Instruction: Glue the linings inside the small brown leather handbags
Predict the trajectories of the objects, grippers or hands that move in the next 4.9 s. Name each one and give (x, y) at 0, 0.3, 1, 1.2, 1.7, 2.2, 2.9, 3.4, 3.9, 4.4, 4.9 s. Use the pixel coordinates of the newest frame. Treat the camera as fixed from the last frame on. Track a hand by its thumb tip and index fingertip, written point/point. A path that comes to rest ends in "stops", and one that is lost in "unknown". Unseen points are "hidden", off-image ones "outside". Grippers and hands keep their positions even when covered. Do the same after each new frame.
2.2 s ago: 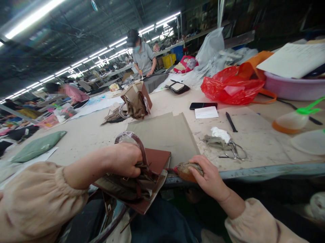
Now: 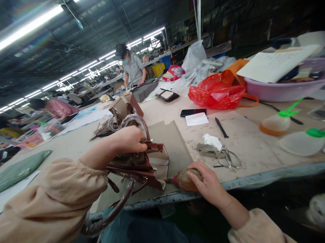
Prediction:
small brown leather handbag: (141, 167) (142, 166) (142, 166) (141, 165) (141, 165) (142, 165) (143, 166) (130, 187) outside (117, 223) (119, 214)
glue bottle with red nozzle: (187, 180) (187, 170) (187, 180) (187, 169) (187, 177) (186, 177) (187, 167) (194, 178) (191, 193) (187, 202) (180, 206)
left hand: (145, 145)/(139, 148) (146, 144)/(140, 147) (146, 144)/(139, 147) (146, 144)/(139, 147) (146, 144)/(139, 147) (147, 144)/(142, 145) (151, 141)/(145, 141) (133, 169)/(132, 167) (88, 212)/(93, 202) (121, 181)/(120, 179) (121, 176)/(117, 178)
right hand: (190, 171)/(189, 170) (191, 165)/(189, 163) (188, 167)/(188, 167) (191, 164)/(190, 162) (190, 166)/(189, 166) (188, 167)/(187, 166) (189, 161)/(189, 160) (197, 168)/(196, 164) (194, 180)/(192, 174) (188, 190)/(186, 185) (181, 195)/(180, 192)

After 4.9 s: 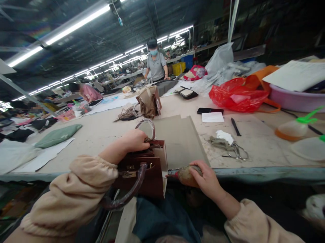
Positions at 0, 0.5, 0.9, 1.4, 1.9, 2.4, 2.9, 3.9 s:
glue bottle with red nozzle: (188, 175) (188, 174) (187, 175) (189, 176) (189, 175) (188, 168) (187, 167) (189, 157)
right hand: (191, 168)/(190, 167) (191, 170)/(189, 168) (190, 169)/(189, 168) (191, 172)/(189, 170) (192, 170)/(191, 168) (192, 166)/(191, 162) (191, 164)/(190, 161) (195, 154)/(194, 151)

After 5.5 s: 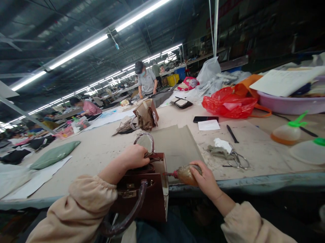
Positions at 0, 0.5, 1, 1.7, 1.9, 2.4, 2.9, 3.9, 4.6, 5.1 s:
glue bottle with red nozzle: (187, 175) (188, 164) (190, 178) (189, 170) (188, 166) (189, 164) (187, 168) (192, 165) (191, 164) (195, 166)
right hand: (191, 167)/(190, 166) (194, 157)/(192, 155) (193, 167)/(191, 167) (194, 162)/(193, 161) (194, 159)/(193, 157) (194, 158)/(193, 156) (193, 160)/(191, 158) (197, 158)/(196, 155) (196, 158)/(195, 156) (199, 161)/(199, 159)

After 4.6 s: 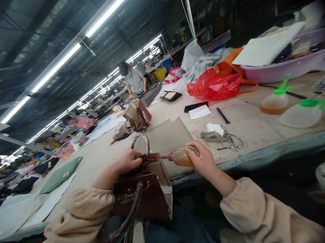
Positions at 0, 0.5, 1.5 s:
right hand: (187, 149)/(186, 147) (189, 151)/(188, 149) (188, 158)/(185, 153)

